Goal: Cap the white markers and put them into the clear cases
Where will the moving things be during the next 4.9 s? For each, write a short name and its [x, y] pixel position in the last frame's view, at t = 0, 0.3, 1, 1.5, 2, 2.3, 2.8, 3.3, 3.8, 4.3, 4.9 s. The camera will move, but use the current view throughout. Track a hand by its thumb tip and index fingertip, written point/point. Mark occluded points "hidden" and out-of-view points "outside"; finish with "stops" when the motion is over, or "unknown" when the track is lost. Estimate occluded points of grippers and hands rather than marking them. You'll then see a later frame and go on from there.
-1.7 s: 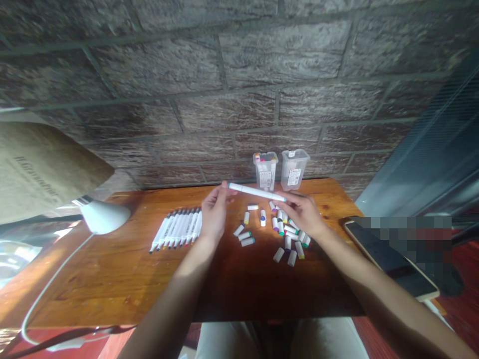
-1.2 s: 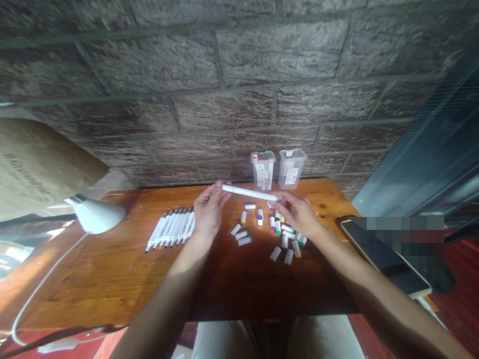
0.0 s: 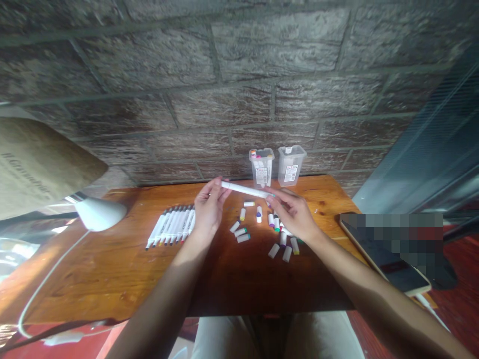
white marker with teal end: [246, 190] [245, 188] [241, 193] [241, 193] [236, 192] [236, 189] [236, 189] [235, 190] [236, 190] [243, 190] [234, 186]
white cap with teal end: hidden hidden hidden hidden hidden hidden hidden hidden hidden [266, 240] [243, 292]
left hand: [220, 182]/[220, 179] [217, 181]/[217, 176] [221, 182]/[218, 174] [222, 182]/[218, 174] [222, 182]/[222, 171] [243, 194]/[248, 186] [244, 194]/[247, 189] [246, 194]/[248, 193] [247, 194]/[250, 197] [253, 200]/[255, 203] [246, 194]/[248, 196]
right hand: [269, 201]/[263, 189] [267, 201]/[263, 191] [263, 205]/[258, 209] [262, 205]/[257, 209] [257, 209]/[256, 214] [258, 209]/[255, 208] [257, 212]/[255, 200] [258, 209]/[254, 202] [257, 209]/[252, 205] [263, 200]/[264, 188] [257, 297]/[242, 280]

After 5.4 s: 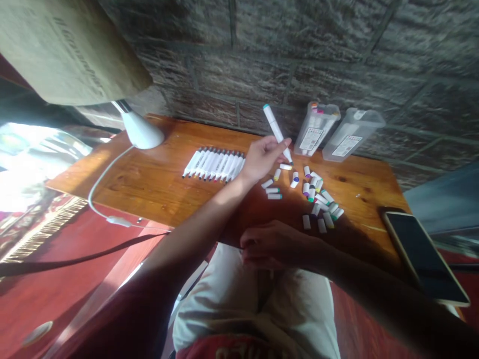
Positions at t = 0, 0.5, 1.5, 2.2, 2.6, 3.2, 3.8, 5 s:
white marker with teal end: [277, 132] [276, 131] [277, 133] [283, 134] [286, 137] [288, 141] [284, 147] [276, 166]
left hand: [294, 139]/[288, 148] [292, 138]/[285, 148] [293, 140]/[287, 148] [293, 140]/[294, 141] [296, 148]/[295, 146] [297, 149]/[297, 143] [298, 160]/[297, 155] [247, 128]/[260, 124]
right hand: [248, 262]/[246, 259] [255, 245]/[253, 244] [274, 203]/[272, 196] [301, 168]/[297, 165] [306, 164]/[296, 163] [305, 167]/[299, 159] [302, 172]/[291, 170] [300, 174]/[298, 190]

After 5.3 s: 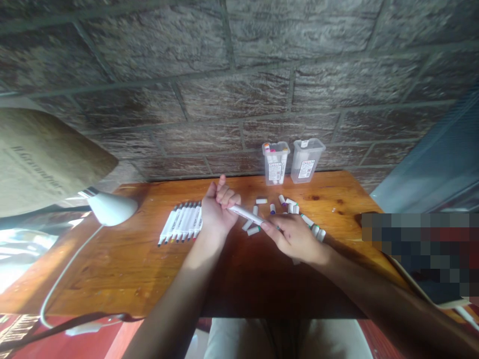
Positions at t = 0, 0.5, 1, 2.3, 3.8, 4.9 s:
white marker with teal end: [251, 216] [251, 222] [251, 199] [263, 201] [275, 151] [276, 161]
left hand: [216, 184]/[222, 179] [220, 187]/[224, 186] [217, 179]/[229, 174] [237, 180]/[238, 177] [196, 177]/[223, 165] [196, 177]/[221, 166]
right hand: [262, 225]/[274, 238] [262, 229]/[270, 240] [276, 201]/[280, 220] [272, 209]/[269, 217] [275, 147]/[273, 137] [265, 157]/[267, 155]

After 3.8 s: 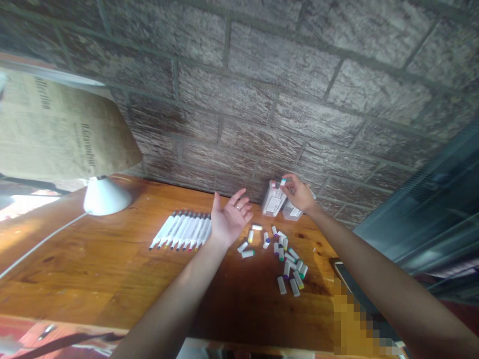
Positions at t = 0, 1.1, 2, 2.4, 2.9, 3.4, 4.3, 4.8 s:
white marker with teal end: [281, 189] [279, 197] [277, 198] hidden hidden hidden hidden hidden
uncapped white marker with dark tip: hidden hidden hidden hidden [203, 235] [203, 235] [208, 231] [245, 208]
left hand: [218, 193]/[245, 190] [218, 192]/[243, 190] [218, 192]/[242, 190] [218, 192]/[242, 190] [223, 192]/[245, 193] [228, 198]/[226, 199] [234, 227]/[226, 233] [271, 207]/[268, 206]
right hand: [282, 187]/[282, 179] [272, 191]/[273, 190] [273, 192]/[272, 190] [277, 184]/[276, 186] [304, 200]/[302, 214] [295, 219]/[300, 235] [298, 216]/[301, 233] [288, 220]/[291, 236]

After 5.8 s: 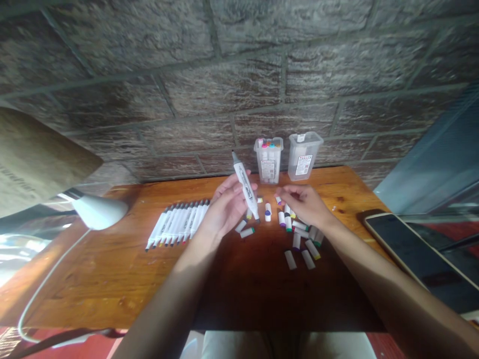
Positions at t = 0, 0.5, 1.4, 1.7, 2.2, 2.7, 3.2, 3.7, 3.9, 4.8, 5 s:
uncapped white marker with dark tip: [245, 186] [244, 183] [252, 184] [253, 185] [252, 185] [252, 184] [264, 193] [273, 202] [276, 203] [274, 197] [285, 191]
white marker cap: hidden hidden hidden hidden [283, 214] [283, 214] [279, 213] [280, 196] [279, 188] [262, 188] [258, 188]
left hand: [244, 186]/[248, 174] [240, 182]/[243, 174] [249, 188]/[249, 172] [249, 188]/[250, 173] [246, 187]/[248, 172] [246, 186]/[248, 171] [259, 197]/[262, 180] [269, 205]/[274, 196] [271, 203]/[276, 192] [269, 199]/[271, 190] [262, 191]/[262, 182]
right hand: [277, 191]/[277, 202] [280, 190]/[280, 197] [283, 207]/[283, 207] [282, 208]/[280, 207] [295, 189]/[297, 186] [295, 195]/[296, 196] [281, 212]/[278, 213] [280, 197]/[275, 193] [282, 190]/[276, 184] [268, 209]/[271, 200] [279, 197]/[277, 191]

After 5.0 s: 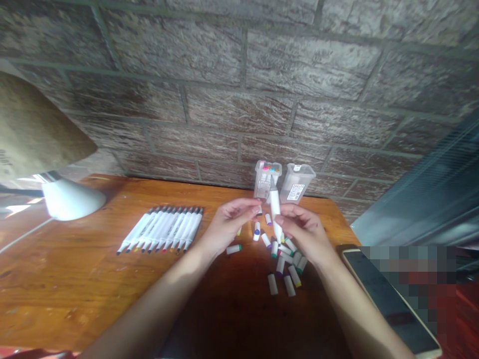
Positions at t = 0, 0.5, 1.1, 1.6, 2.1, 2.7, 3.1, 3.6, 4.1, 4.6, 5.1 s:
uncapped white marker with dark tip: [275, 213] [313, 192] [311, 209] [299, 215] [319, 213] [324, 207] [327, 203] [306, 210] [283, 234] [284, 241] [284, 243]
white marker cap: [259, 208] [260, 210] [262, 212] [262, 213] [265, 214] [268, 217] [267, 218] [266, 210] stops
left hand: [260, 212]/[261, 203] [265, 219]/[265, 206] [266, 220]/[265, 211] [265, 220]/[266, 212] [267, 222]/[267, 212] [268, 224]/[269, 215] [271, 227]/[267, 218] [270, 221]/[266, 210] [261, 218]/[261, 206] stops
right hand: [275, 220]/[274, 214] [314, 197]/[298, 190] [297, 208]/[289, 205] [285, 216]/[281, 216] [300, 210]/[294, 209] [304, 203]/[299, 200] [316, 197]/[308, 199] [298, 201]/[295, 217] [276, 238]/[266, 243] [277, 245]/[270, 255] [275, 248]/[273, 263]

